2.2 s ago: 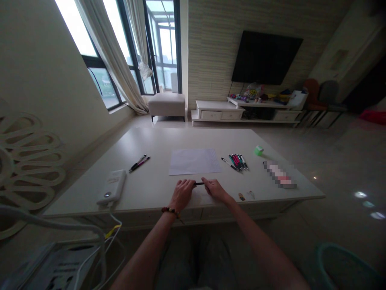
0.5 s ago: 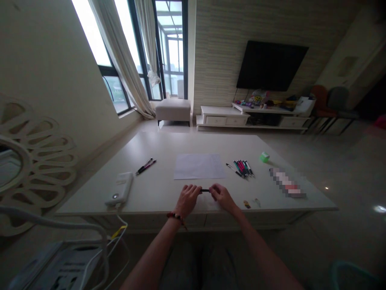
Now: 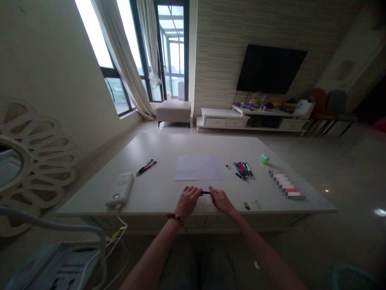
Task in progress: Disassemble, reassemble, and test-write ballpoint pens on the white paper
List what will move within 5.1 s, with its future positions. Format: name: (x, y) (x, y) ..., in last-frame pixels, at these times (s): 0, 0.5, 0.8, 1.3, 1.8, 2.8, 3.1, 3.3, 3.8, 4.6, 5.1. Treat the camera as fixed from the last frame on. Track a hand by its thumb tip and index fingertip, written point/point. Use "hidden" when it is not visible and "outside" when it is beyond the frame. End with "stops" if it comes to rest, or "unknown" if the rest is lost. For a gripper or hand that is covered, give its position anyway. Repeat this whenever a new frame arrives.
blue ballpoint pen: (204, 193) (204, 193) (204, 196) (212, 187) (231, 154) (218, 153) (219, 153) (218, 153) (221, 151) (233, 171) (237, 169)
left hand: (202, 195)/(203, 194) (202, 195)/(203, 195) (202, 197)/(205, 196) (201, 189)/(205, 179) (193, 182)/(196, 178) (191, 182)/(194, 177) (192, 182)/(195, 176) (191, 182)/(195, 176) (191, 182)/(195, 176) (189, 182)/(193, 177) (160, 168)/(160, 164)
right hand: (211, 188)/(212, 200) (207, 191)/(208, 200) (208, 194)/(210, 204) (217, 193)/(214, 190) (238, 146)/(233, 157) (213, 153)/(211, 155) (214, 153)/(212, 156) (214, 153)/(212, 157) (216, 150)/(217, 147) (235, 175)/(236, 169) (239, 173)/(240, 172)

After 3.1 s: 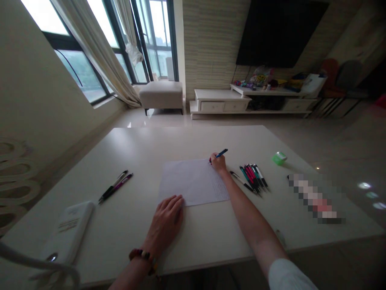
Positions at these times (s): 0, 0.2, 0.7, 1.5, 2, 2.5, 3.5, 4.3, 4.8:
blue ballpoint pen: (219, 155) (218, 155) (223, 153) (241, 183) (246, 181) stops
pink ballpoint pen: (118, 187) (118, 187) (118, 187) (118, 187) (118, 187) (122, 185) (193, 213) (194, 215) (195, 215)
left hand: (182, 211)/(186, 200) (181, 211)/(186, 200) (181, 211)/(186, 201) (178, 214)/(183, 202) (131, 194)/(131, 187) (120, 190)/(123, 188) (191, 225)/(183, 206) (193, 228)/(196, 226) (192, 229)/(196, 225)
right hand: (213, 156)/(210, 160) (212, 156)/(209, 161) (215, 153)/(217, 148) (244, 190)/(244, 180) (249, 187)/(250, 184) (252, 187)/(250, 185) (209, 218)/(212, 225) (208, 212)/(209, 230) (206, 208)/(202, 225)

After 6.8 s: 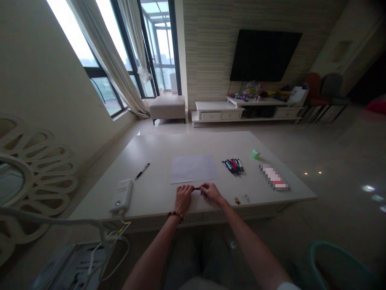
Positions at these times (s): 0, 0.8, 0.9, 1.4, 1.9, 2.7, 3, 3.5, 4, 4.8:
black pen grip section: hidden hidden hidden hidden hidden hidden hidden (198, 184) (208, 178) (203, 183)
right hand: (199, 186)/(200, 190) (199, 186)/(200, 189) (199, 186)/(200, 188) (200, 185)/(201, 186) (199, 186)/(201, 184) (199, 184)/(200, 185) (198, 185)/(199, 185) (201, 183)/(202, 179) (212, 177)/(212, 175) (201, 189)/(201, 188)

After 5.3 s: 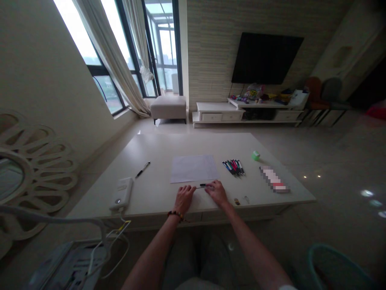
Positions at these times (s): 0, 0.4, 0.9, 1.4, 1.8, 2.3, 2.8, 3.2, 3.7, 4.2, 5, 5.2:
left hand: (193, 193)/(197, 190) (196, 195)/(199, 194) (195, 192)/(196, 191) (189, 191)/(190, 187) (160, 190)/(160, 189) (195, 192)/(194, 188) (188, 188)/(190, 187) (191, 189)/(192, 188) stops
right hand: (207, 189)/(207, 186) (205, 194)/(205, 192) (209, 193)/(208, 193) (226, 192)/(225, 191) (259, 195)/(258, 193) (212, 192)/(213, 189) (208, 189)/(208, 190) (206, 188)/(206, 190) (200, 190)/(200, 187) (204, 187)/(204, 188) (205, 185)/(202, 185) (204, 186)/(201, 186)

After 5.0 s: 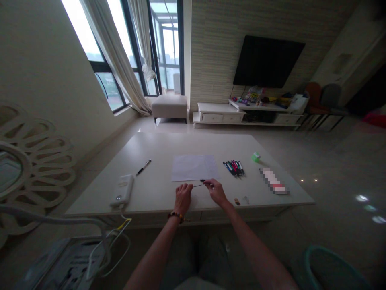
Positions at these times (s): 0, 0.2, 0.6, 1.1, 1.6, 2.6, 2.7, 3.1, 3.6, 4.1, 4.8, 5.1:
pink ballpoint pen: (189, 188) (189, 188) (189, 188) (189, 188) (189, 187) (189, 188) (190, 188) (192, 189) (196, 191) stops
black pen grip section: (204, 180) (204, 180) (204, 180) (204, 180) (207, 179) (207, 185) (204, 186) (198, 189) hidden hidden hidden hidden
right hand: (206, 184)/(203, 184) (205, 185)/(202, 185) (207, 184)/(204, 184) (201, 188)/(198, 183) (210, 181)/(209, 181) (212, 184)/(211, 183) (208, 185)/(208, 185) (202, 188)/(202, 188) (203, 188)/(204, 194) (203, 186)/(206, 197) stops

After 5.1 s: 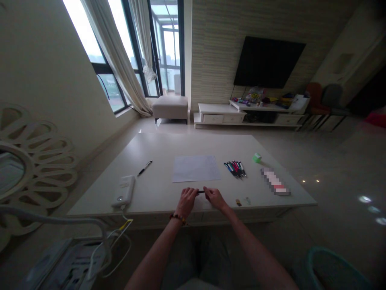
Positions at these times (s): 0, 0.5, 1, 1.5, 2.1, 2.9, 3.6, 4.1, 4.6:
pink ballpoint pen: (198, 192) (198, 194) (204, 195) (225, 177) (218, 147) (212, 146) (212, 150) (213, 152) (215, 152)
left hand: (198, 195)/(200, 192) (198, 196)/(199, 196) (203, 198)/(205, 192) (190, 186)/(192, 179) stops
right hand: (204, 189)/(207, 198) (204, 190)/(206, 199) (207, 199)/(204, 196) (224, 178)/(223, 181) (224, 139)/(221, 148) (216, 138)/(212, 147) (206, 149)/(206, 151) (208, 154)/(207, 156) (208, 152)/(207, 153)

